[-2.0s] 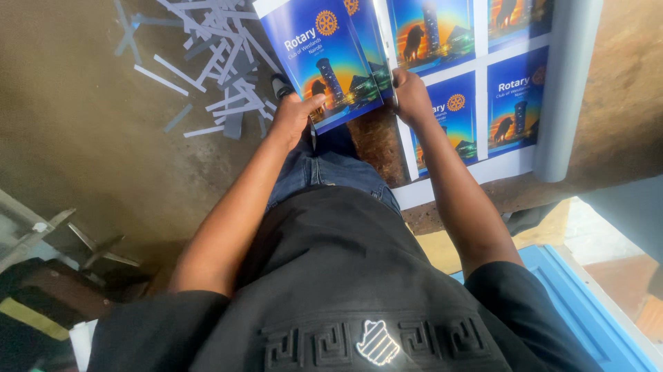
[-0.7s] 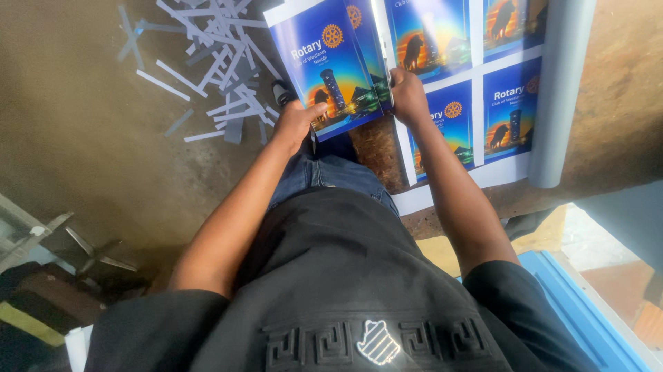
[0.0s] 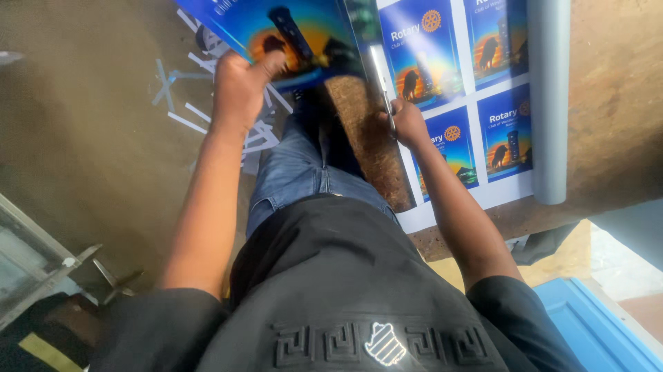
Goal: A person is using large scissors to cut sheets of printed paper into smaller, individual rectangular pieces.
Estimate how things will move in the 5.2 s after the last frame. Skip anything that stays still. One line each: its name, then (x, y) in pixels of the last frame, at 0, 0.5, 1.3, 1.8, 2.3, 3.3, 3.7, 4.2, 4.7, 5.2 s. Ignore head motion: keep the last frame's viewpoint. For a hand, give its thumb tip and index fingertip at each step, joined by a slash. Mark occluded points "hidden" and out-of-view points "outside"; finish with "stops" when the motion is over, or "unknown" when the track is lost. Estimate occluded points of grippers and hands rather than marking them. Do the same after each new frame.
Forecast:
large metal scissors: (385, 95) (384, 91) (378, 86) (375, 78) (376, 62) (369, 48) (370, 53) (361, 23) (362, 28) (360, 18)
stack of cut blue Rotary cards: (285, 31) outside (290, 8) outside outside outside outside stops
left hand: (288, 58)/(278, 44) (268, 17)/(260, 20) (281, 39)/(278, 40) (281, 12)/(273, 23) (281, 7)/(274, 18) outside/(280, 5) outside/(281, 4) (277, 2)/(278, 3) (277, 1)/(277, 3) outside/(278, 2)
right hand: (377, 116)/(387, 117) (377, 118)/(388, 121) (366, 113)/(377, 114) (368, 104)/(381, 112) (365, 85)/(381, 97) (359, 67)/(376, 77) (361, 73)/(378, 82) (348, 40)/(367, 60) (351, 47)/(373, 61) (352, 44)/(360, 48)

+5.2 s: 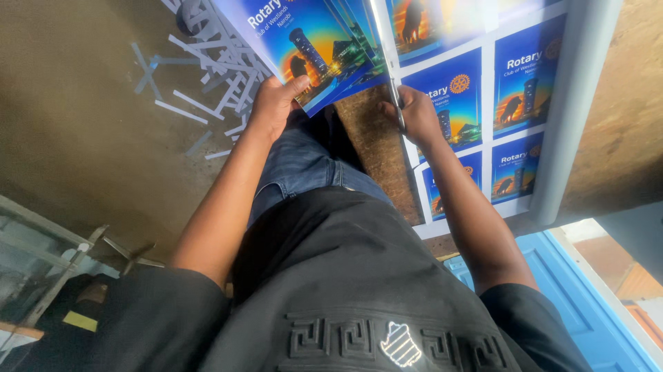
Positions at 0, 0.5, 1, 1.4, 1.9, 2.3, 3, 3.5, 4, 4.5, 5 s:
large metal scissors: (392, 79) (389, 62) (388, 55) (386, 46) (384, 33) (382, 31) (382, 31) (382, 40) (404, 149) (411, 137) (418, 133)
stack of cut blue Rotary cards: (313, 48) (310, 45) (309, 45) (310, 44) (311, 42) (309, 41) (308, 40) (299, 18) (310, 34) outside outside
left hand: (313, 75)/(307, 69) (313, 79)/(307, 73) (314, 77)/(309, 72) (309, 81)/(305, 76) (309, 80)/(304, 81) (306, 80)/(305, 71) (306, 82)/(297, 88) (300, 71)/(293, 61) (306, 99)/(302, 85) outside unknown
right hand: (382, 104)/(390, 110) (370, 93)/(385, 93) (375, 88)/(383, 86) (374, 81)/(378, 76) (367, 65)/(379, 74) (371, 63)/(381, 72) (374, 58)/(392, 68) (370, 71)/(383, 73) (397, 180)/(409, 178) (394, 168)/(405, 172) (398, 165)/(402, 174)

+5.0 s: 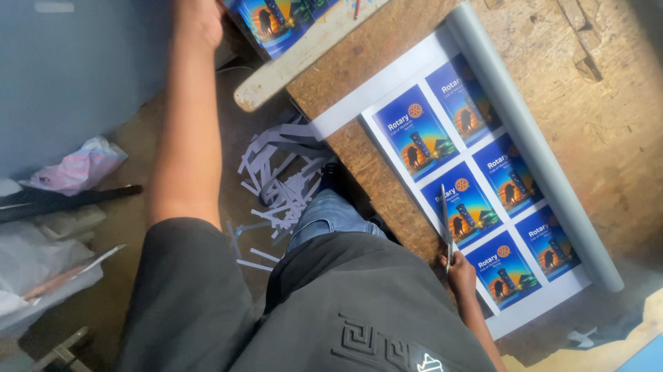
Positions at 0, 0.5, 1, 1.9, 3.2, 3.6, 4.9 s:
large metal scissors: (448, 229) (450, 236) (444, 234) (534, 308) (503, 289) (495, 288) (476, 293)
stack of cut blue Rotary cards: (286, 63) (264, 15) (266, 10) stops
rolled sheet of printed Rotary cards: (474, 174) (474, 174) (474, 174) (481, 210) (475, 205) (498, 189) hidden
right hand: (441, 257)/(448, 265) (442, 261)/(450, 269) (435, 257)/(444, 264) (509, 322)/(515, 330) (477, 299)/(496, 313) (475, 298)/(493, 311) (465, 302)/(479, 315)

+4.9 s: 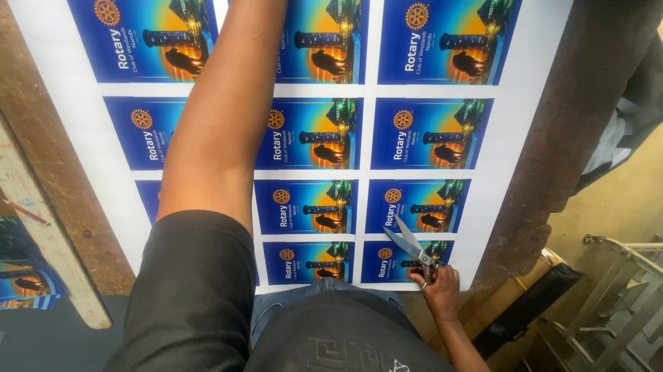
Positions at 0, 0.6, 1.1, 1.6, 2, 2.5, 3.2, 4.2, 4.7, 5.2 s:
large metal scissors: (420, 254) (421, 248) (422, 246) (422, 250) (421, 260) (410, 290) (380, 305) (423, 308) (462, 332) (514, 287)
right hand: (412, 276)/(434, 276) (413, 272)/(434, 271) (414, 272)/(436, 273) (410, 280)/(435, 278) (409, 289)/(436, 283) (395, 311)/(406, 310) (387, 330)/(405, 325) (439, 329)/(453, 313) (480, 351)/(492, 341) (538, 309)/(549, 300)

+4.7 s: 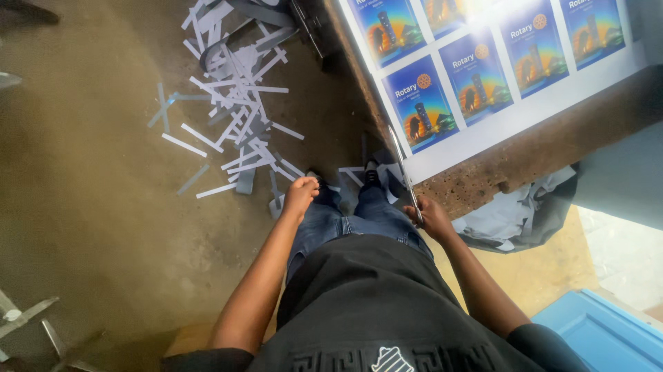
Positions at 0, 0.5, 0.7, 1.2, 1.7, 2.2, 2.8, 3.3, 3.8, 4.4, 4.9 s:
large metal scissors: (407, 181) (463, 192) (470, 194) (446, 195) (426, 184) (424, 184) (423, 185) (416, 176) (413, 166) (420, 167) (412, 158)
left hand: (317, 184)/(317, 182) (395, 156)/(389, 153) (400, 152)/(391, 150) (407, 157)/(408, 162) (403, 159)/(405, 162) (405, 160)/(407, 164) (406, 159)/(407, 165) (404, 159)/(404, 166) (411, 157)/(409, 165) stops
right hand: (401, 207)/(412, 213) (461, 218)/(469, 224) (473, 220)/(479, 226) (457, 221)/(461, 224) (432, 215)/(437, 215) (427, 214)/(434, 214) (428, 213)/(435, 214) (418, 202)/(425, 203) (414, 191)/(420, 191) (420, 187)/(426, 192) (407, 184)/(415, 186)

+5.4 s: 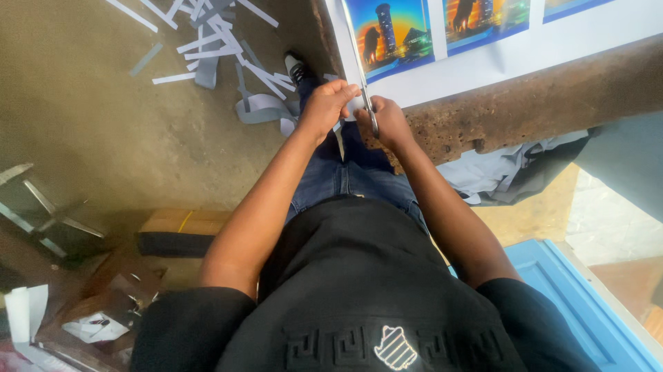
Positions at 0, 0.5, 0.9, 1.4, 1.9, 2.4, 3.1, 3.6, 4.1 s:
large metal scissors: (364, 79) (364, 79) (362, 73) (360, 67) (357, 56) (354, 46) (352, 42) (351, 41) (355, 35)
white paper edge strip: (341, 45) (340, 43) (338, 42) (337, 42) (337, 41) (335, 38) (323, 38) (211, 75) hidden
left hand: (357, 86)/(356, 95) (357, 85)/(355, 94) (354, 83)/(354, 93) (354, 84)/(351, 95) (354, 86)/(351, 95) (351, 87)/(349, 96) (343, 94)/(341, 104) (217, 81)/(223, 82) (186, 38)/(188, 37)
right hand: (352, 112)/(366, 115) (358, 111)/(369, 114) (351, 108)/(365, 113) (349, 99)/(360, 105) (347, 88)/(357, 90) (351, 75)/(353, 77) (346, 77)/(352, 75) (344, 81)/(350, 79) (345, 80)/(356, 84)

